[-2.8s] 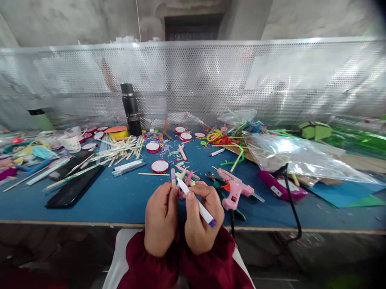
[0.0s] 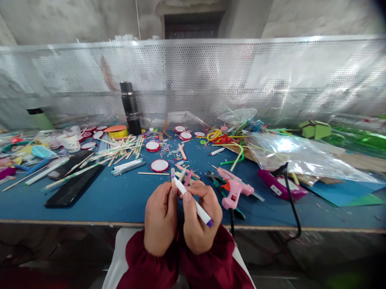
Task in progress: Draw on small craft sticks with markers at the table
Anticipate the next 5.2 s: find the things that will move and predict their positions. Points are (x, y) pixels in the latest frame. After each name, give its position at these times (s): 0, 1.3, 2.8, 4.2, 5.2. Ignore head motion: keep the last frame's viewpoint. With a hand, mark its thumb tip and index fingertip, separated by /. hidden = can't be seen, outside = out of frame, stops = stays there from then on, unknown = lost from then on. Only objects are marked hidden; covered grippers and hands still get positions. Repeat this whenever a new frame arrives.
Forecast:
white marker with purple end: (194, 202) (195, 202) (193, 201) (191, 192) (192, 194)
left hand: (176, 187)/(179, 199) (175, 187)/(179, 199) (175, 186)/(179, 199) (172, 182)/(176, 190) (174, 183)/(177, 192)
right hand: (188, 194)/(186, 193) (190, 193)/(187, 193) (189, 192)/(186, 193) (187, 185)/(185, 190) (188, 187)/(185, 191)

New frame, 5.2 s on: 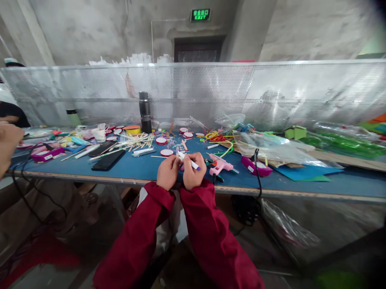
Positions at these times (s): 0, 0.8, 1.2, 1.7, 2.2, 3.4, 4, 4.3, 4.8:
white marker with purple end: (190, 161) (189, 161) (189, 161) (203, 157) (190, 162) (193, 158) stops
pink-purple marker: (187, 164) (187, 164) (187, 164) (187, 164) (187, 164) (187, 164) (183, 165) (182, 165) (210, 152)
right hand: (187, 156)/(186, 160) (188, 156)/(186, 160) (189, 156)/(187, 160) (202, 154)/(203, 153) (189, 167)/(191, 159) (183, 159)/(185, 164) (181, 159)/(184, 162) (178, 158)/(184, 161) (205, 148)/(208, 150)

